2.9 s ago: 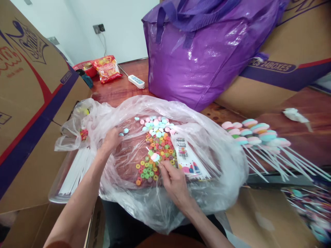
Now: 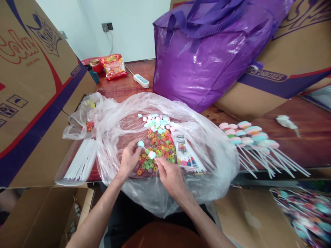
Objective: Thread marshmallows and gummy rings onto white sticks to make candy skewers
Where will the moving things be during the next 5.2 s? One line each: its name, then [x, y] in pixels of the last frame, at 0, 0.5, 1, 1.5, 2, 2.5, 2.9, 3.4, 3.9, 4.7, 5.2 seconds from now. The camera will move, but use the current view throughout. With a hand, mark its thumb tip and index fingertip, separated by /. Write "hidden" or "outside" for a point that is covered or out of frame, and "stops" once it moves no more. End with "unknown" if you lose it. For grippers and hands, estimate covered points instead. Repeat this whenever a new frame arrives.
white stick with candies: [152, 155] [150, 155] [150, 153] [154, 151] [165, 150] [165, 150] [159, 154] [157, 154] [157, 152] [159, 149] [158, 149]
pastel marshmallow: [141, 144] [142, 145] [144, 148] [150, 145] [160, 144] [160, 144] [153, 149] [151, 149] [153, 148] [154, 144] [153, 144]
left hand: [141, 147]/[142, 140] [141, 148]/[145, 143] [141, 151]/[146, 144] [146, 147]/[150, 140] [151, 140]/[155, 137] [152, 144]/[154, 141] [150, 144]/[148, 140] [149, 144]/[148, 142] [150, 140]/[150, 140] [142, 118]/[144, 119] [146, 120]/[148, 117]
right hand: [159, 161]/[153, 164] [157, 161]/[153, 167] [155, 159]/[152, 164] [158, 155]/[155, 160] [169, 156]/[166, 160] [169, 156]/[165, 160] [164, 159]/[161, 166] [162, 160]/[159, 166] [161, 155]/[159, 162] [163, 154]/[159, 158] [162, 154]/[159, 158]

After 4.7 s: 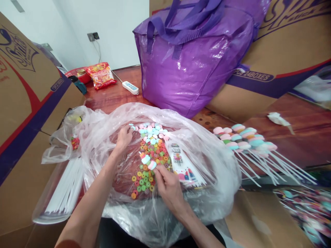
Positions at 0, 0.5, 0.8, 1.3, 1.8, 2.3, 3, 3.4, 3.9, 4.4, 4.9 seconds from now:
white stick with candies: [152, 165] [151, 165] [151, 165] [147, 170] [146, 172] [146, 171] [140, 169] [237, 145] hidden hidden hidden
pastel marshmallow: [146, 159] [145, 160] [146, 159] [141, 165] [140, 166] [141, 165] [136, 165] hidden hidden hidden hidden
orange gummy ring: [143, 156] [142, 156] [143, 155] [138, 160] [137, 162] [138, 162] [134, 162] hidden hidden hidden hidden
pastel marshmallow: [136, 129] [138, 129] [135, 132] [130, 157] [131, 158] [135, 159] [133, 160] hidden hidden hidden hidden
left hand: [133, 129]/[136, 130] [137, 131]/[139, 128] [137, 134]/[138, 132] [135, 159]/[132, 152] [135, 160]/[133, 153] [135, 160]/[138, 156] [135, 162]/[134, 156] [137, 161]/[136, 156] [135, 146]/[137, 142] [133, 126]/[136, 123] [131, 128]/[132, 124]
right hand: [156, 170]/[153, 176] [156, 171]/[153, 176] [156, 170]/[153, 176] [152, 176]/[151, 183] [150, 177]/[151, 186] [151, 177]/[149, 184] [150, 180]/[144, 180] [241, 156]/[227, 153] [223, 162]/[216, 158] [193, 164]/[188, 163] [188, 161]/[185, 163]

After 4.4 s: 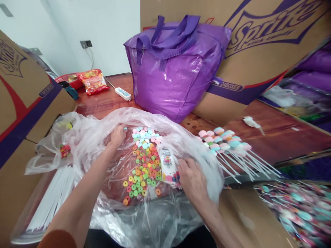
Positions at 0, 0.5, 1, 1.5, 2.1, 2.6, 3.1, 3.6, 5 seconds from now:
blue and white marshmallow: [125, 129] [124, 132] [129, 137] [143, 144] [138, 159] [132, 169] [140, 173] [160, 170] [148, 173]
white stick: hidden hidden [191, 171] [161, 168] [150, 173] [143, 180] [144, 178] [162, 172] [150, 175]
left hand: [126, 131]/[128, 129] [124, 134]/[124, 130] [132, 139]/[132, 135] [143, 147]/[147, 143] [140, 163]/[139, 155] [134, 172]/[135, 165] [140, 176]/[143, 168] [147, 161]/[154, 157] [138, 161]/[136, 159]
right hand: [183, 166]/[178, 165] [178, 164]/[176, 166] [197, 181]/[192, 180] [171, 181]/[168, 186] [158, 180]/[150, 179] [150, 186]/[140, 182] [150, 184]/[141, 180] [166, 176]/[160, 178] [154, 179]/[149, 182]

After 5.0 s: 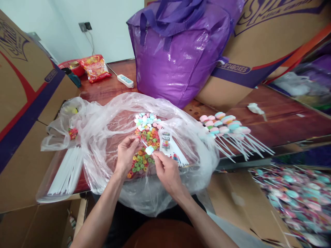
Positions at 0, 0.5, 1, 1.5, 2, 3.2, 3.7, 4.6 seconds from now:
blue and white marshmallow: [149, 150] [146, 152] [155, 150] [154, 150] [152, 151] [145, 154] [144, 155] [158, 148]
white stick: [151, 152] [148, 154] [157, 151] [155, 152] [153, 153] [146, 156] [145, 156] [159, 149]
red gummy ring: [140, 139] [143, 148] [153, 146] [151, 146] [149, 147] [142, 150] [141, 151] [155, 145]
pink and white marshmallow: hidden hidden hidden hidden [130, 146] [132, 142] [134, 143] [153, 141]
left hand: [141, 139]/[139, 139] [142, 146]/[139, 143] [140, 130]/[144, 128] [137, 132]/[136, 132] [125, 142]/[124, 141] [133, 142]/[134, 138] [136, 146]/[135, 141] [144, 143]/[149, 139]
right hand: [155, 155]/[150, 158] [152, 157]/[148, 162] [160, 153]/[157, 159] [158, 154]/[155, 159] [157, 155]/[153, 159] [150, 158]/[146, 161] [149, 159]/[146, 165] [162, 152]/[159, 157]

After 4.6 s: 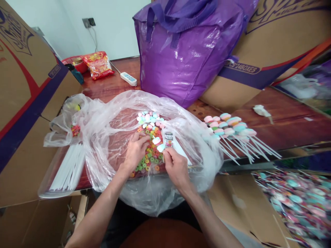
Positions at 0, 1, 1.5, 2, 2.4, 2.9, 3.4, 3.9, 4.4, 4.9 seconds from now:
blue and white marshmallow: [161, 147] [150, 151] [149, 153] [147, 154] [148, 153] [154, 150] [153, 151] [153, 151] [152, 152] [150, 152]
white stick: [162, 149] [152, 153] [150, 154] [149, 155] [150, 154] [155, 152] [155, 152] [155, 152] [153, 153] [152, 154]
red gummy ring: [159, 144] [148, 147] [146, 149] [144, 151] [147, 150] [152, 147] [151, 148] [151, 147] [150, 148] [148, 149]
pink and white marshmallow: [156, 141] [145, 144] [143, 146] [141, 149] [145, 148] [150, 144] [148, 145] [148, 144] [147, 145] [146, 146]
red gummy ring: hidden [140, 140] [138, 140] [138, 145] [143, 144] [148, 140] [146, 141] [146, 140] [145, 141] [143, 142]
pastel marshmallow: hidden hidden hidden hidden hidden hidden hidden [142, 130] [130, 143] [136, 146]
left hand: [147, 142]/[152, 138] [141, 140]/[142, 140] [137, 140]/[135, 139] [139, 145]/[139, 144] [144, 143]/[146, 144] [144, 127]/[147, 125] [151, 125]/[155, 123] [142, 129]/[143, 131] [129, 142]/[134, 140] [135, 147]/[140, 143]
right hand: [165, 152]/[162, 156] [156, 155]/[152, 160] [154, 156]/[151, 162] [152, 157]/[149, 164] [153, 155]/[152, 163] [158, 154]/[155, 158] [157, 155]/[154, 159] stops

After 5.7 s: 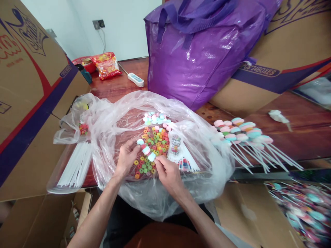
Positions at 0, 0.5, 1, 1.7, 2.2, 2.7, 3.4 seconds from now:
white stick: [153, 158] [154, 158] [151, 159] [153, 155] [230, 136] hidden hidden
pastel marshmallow: [140, 142] [142, 143] [146, 146] [144, 144] hidden hidden hidden
left hand: [142, 145]/[141, 138] [140, 144]/[142, 140] [144, 146]/[147, 143] [143, 144]/[141, 139] [144, 130]/[144, 128] [146, 120]/[148, 117] [146, 117]/[148, 115]
right hand: [157, 160]/[154, 165] [157, 160]/[154, 166] [156, 161]/[153, 166] [161, 160]/[156, 164] [237, 143]/[230, 144] [191, 154]/[186, 154] [189, 152]/[186, 151]

